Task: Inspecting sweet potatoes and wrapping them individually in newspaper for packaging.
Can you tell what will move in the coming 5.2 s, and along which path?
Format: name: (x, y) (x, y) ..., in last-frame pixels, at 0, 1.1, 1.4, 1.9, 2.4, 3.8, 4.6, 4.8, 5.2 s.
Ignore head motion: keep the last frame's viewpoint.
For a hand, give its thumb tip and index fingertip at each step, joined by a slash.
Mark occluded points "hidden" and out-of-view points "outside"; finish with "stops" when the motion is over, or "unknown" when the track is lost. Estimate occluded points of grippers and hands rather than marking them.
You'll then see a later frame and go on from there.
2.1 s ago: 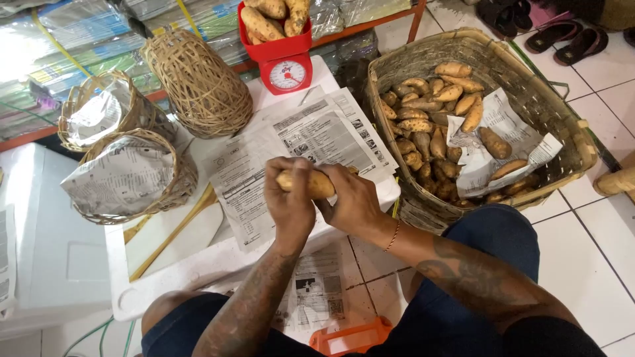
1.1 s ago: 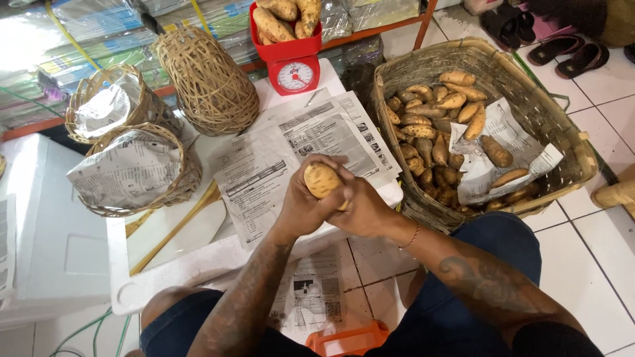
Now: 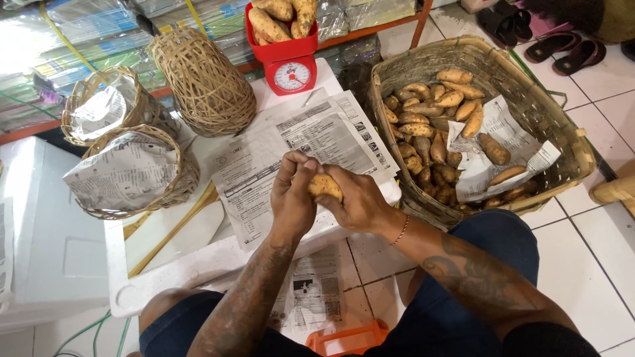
speckled oval sweet potato: (322, 185) (326, 201) (325, 224) (320, 185) (326, 208) (317, 185) (320, 175) (328, 178) (320, 174)
left hand: (308, 163)/(304, 160) (339, 183)/(314, 195) (341, 219)/(323, 209) (338, 167)/(324, 166) (337, 193)/(325, 186) (338, 172)/(323, 169) (345, 175)/(321, 148) (344, 192)/(325, 148) (334, 167)/(318, 148)
right hand: (317, 196)/(319, 173) (322, 224)/(329, 206) (331, 261)/(324, 248) (323, 197)/(326, 186) (327, 242)/(320, 227) (319, 192)/(326, 186) (325, 199)/(321, 176) (326, 201)/(320, 198) (325, 201)/(325, 174)

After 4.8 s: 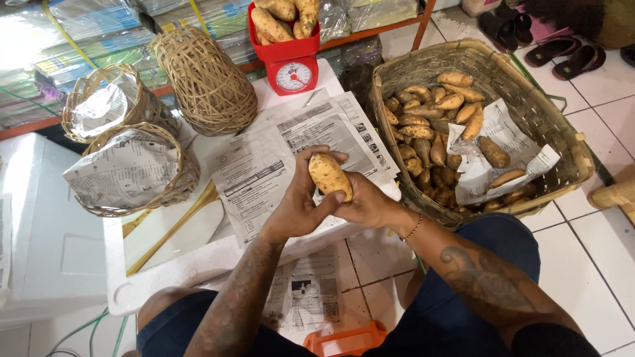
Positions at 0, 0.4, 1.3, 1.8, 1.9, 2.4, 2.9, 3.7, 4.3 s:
speckled oval sweet potato: (329, 178) (321, 173) (321, 178) (324, 188) (324, 185) (317, 170) (325, 165) (316, 172) (311, 176)
left hand: (345, 192)/(326, 147) (336, 166)/(320, 147) (315, 169)/(317, 155) (293, 161)/(315, 161) (323, 165)/(315, 151) (328, 163)/(311, 137) (339, 183)/(314, 134) (320, 167)/(310, 143) (338, 171)/(310, 151)
right hand: (327, 200)/(321, 197) (325, 200)/(326, 173) (333, 177)/(315, 162) (336, 166)/(313, 166) (336, 168)/(317, 175) (326, 193)/(328, 154) (335, 201)/(326, 191) (322, 201)/(322, 176) (332, 189)/(332, 164)

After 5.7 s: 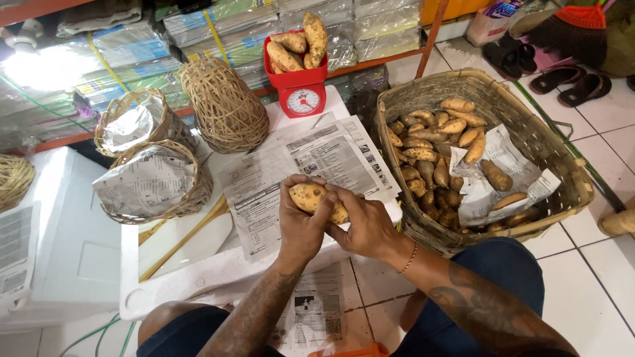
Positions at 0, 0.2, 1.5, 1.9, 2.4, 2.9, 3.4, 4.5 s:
speckled oval sweet potato: (319, 201) (323, 196) (283, 25) (289, 29) (291, 36) (292, 36) (292, 60) (292, 60)
left hand: (336, 197)/(308, 176) (327, 191)/(308, 173) (292, 31)/(265, 11) (301, 33)/(277, 19) (299, 38)/(269, 23) (301, 39)/(274, 29) (364, 195)/(353, 190) (347, 329)/(348, 296)
right hand: (320, 221)/(327, 188) (329, 212)/(332, 181) (369, 237)/(357, 217) (365, 240)/(356, 220) (367, 241)/(358, 220) (368, 239)/(359, 218) (443, 136)/(438, 151) (428, 175)/(438, 186)

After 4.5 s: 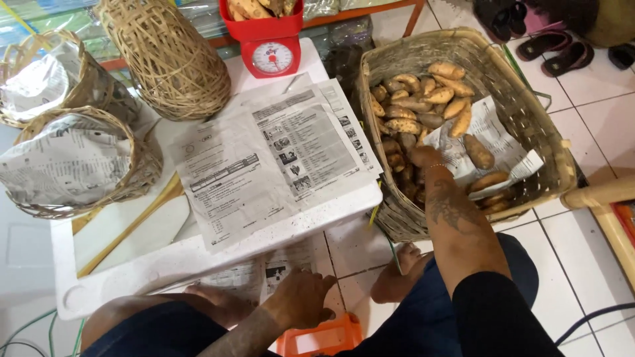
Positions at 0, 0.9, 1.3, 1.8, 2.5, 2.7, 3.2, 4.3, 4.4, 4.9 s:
smooth tapered sweet potato: hidden hidden (430, 136) (436, 114) (410, 138) (372, 155) (341, 177) (324, 194) (319, 191) (312, 183)
left hand: (329, 316)/(330, 282) (334, 310)/(329, 283) (333, 306)/(337, 274) (370, 268)/(380, 235) (373, 220)/(349, 171) (362, 208)/(334, 165) (340, 204)/(331, 179) (336, 200)/(340, 197) (333, 198)/(336, 196) (306, 169)/(318, 157)
right hand: (411, 148)/(419, 159) (424, 145)/(422, 147) (444, 130)/(433, 118) (451, 94)/(431, 91) (394, 143)/(404, 115) (360, 165)/(365, 134) (326, 177)/(349, 140) (338, 176)/(313, 156) (329, 194)/(314, 150) (321, 193)/(316, 149)

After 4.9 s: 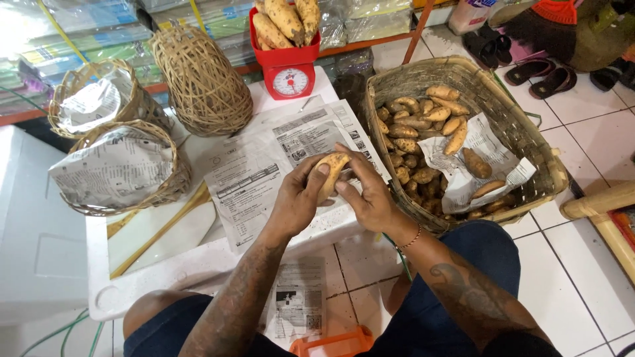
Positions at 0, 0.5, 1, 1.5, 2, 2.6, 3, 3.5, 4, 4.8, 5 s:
smooth tapered sweet potato: (330, 175) (321, 185) (334, 175) (333, 178) (336, 176) (344, 190) (345, 192) (346, 194) (350, 197) (346, 195) (357, 193)
left hand: (325, 163)/(333, 155) (325, 168)/(331, 169) (338, 182)/(337, 156) (334, 178)/(344, 168) (334, 178)/(346, 172) (349, 182)/(357, 186) (348, 186)/(362, 179) (349, 187)/(361, 178) (346, 195)/(359, 170) (333, 174)/(360, 196) (358, 214)/(372, 174)
right hand: (339, 183)/(334, 146) (331, 192)/(322, 154) (355, 180)/(335, 153) (352, 177)/(335, 151) (357, 172)/(336, 149) (356, 174)/(329, 155) (361, 166)/(345, 155) (356, 168)/(340, 154) (363, 165)/(342, 149) (363, 165)/(345, 149) (373, 160)/(354, 145)

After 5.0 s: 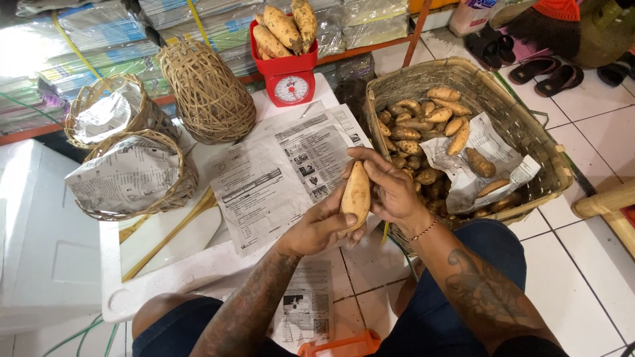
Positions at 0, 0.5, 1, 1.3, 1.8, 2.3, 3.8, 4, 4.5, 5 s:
smooth tapered sweet potato: (356, 196) (355, 194) (348, 200) (352, 188) (349, 186) (351, 203) (341, 195) (347, 197) (343, 201) (340, 190)
left hand: (356, 216)/(370, 177) (354, 209)/(364, 172) (331, 184)/(357, 182) (350, 196)/(356, 169) (356, 206)/(358, 173) (365, 226)/(365, 190) (354, 198)/(352, 192) (352, 202)/(362, 196) (329, 190)/(353, 199) (345, 200)/(350, 186)
right hand: (370, 163)/(352, 150) (372, 162)/(354, 144) (352, 169)/(339, 167) (349, 178)/(355, 133) (342, 185)/(343, 148) (357, 173)/(341, 179) (365, 153)/(342, 174) (381, 152)/(355, 167) (369, 160)/(349, 172) (363, 167)/(331, 157)

